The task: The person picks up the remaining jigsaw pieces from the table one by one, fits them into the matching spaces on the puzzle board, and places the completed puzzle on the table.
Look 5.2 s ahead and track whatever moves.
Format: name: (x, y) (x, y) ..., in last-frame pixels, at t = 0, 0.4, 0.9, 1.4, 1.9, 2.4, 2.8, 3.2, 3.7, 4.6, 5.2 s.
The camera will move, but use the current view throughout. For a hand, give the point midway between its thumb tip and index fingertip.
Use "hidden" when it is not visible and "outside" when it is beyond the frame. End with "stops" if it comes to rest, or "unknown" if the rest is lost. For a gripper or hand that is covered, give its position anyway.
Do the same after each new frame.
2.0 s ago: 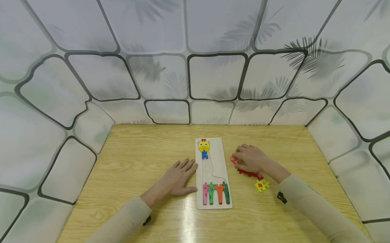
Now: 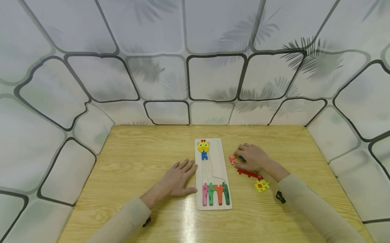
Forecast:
salmon pink jigsaw piece: (233, 159) (233, 160) (233, 160) (232, 160) (232, 159) (229, 160) (225, 161) (222, 161) (217, 163) (211, 164) (209, 163)
right hand: (234, 161) (234, 161) (233, 161) (234, 162) (233, 161) (230, 161) (226, 161) (223, 162) (218, 163) (212, 164) (209, 164)

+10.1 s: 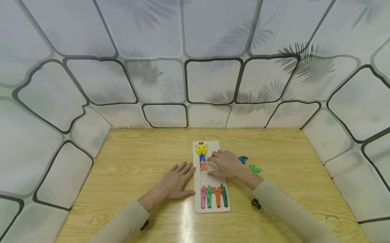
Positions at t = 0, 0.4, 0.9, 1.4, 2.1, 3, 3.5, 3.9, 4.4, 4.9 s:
right hand: (208, 167) (211, 167) (216, 167) (222, 167) (229, 167) (241, 167) (247, 167) (248, 169) stops

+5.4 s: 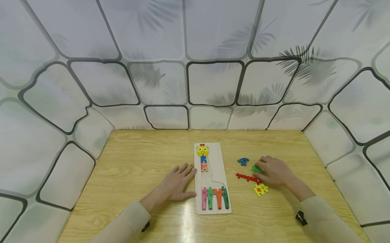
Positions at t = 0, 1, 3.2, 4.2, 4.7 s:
light green jigsaw piece: (258, 169) (259, 170) (259, 172) (247, 173) (239, 173)
right hand: (254, 171) (257, 171) (259, 173) (247, 174) (240, 173)

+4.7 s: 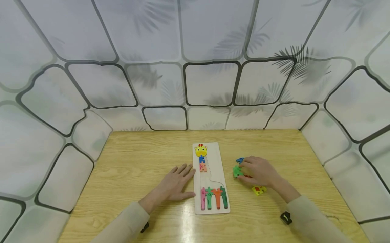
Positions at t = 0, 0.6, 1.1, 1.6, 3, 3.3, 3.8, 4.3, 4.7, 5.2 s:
light green jigsaw piece: (238, 172) (230, 173) (225, 175) (219, 175) (210, 175) (209, 175) (206, 174) stops
right hand: (239, 173) (231, 174) (226, 176) (221, 176) (211, 176) (209, 176) (207, 175) stops

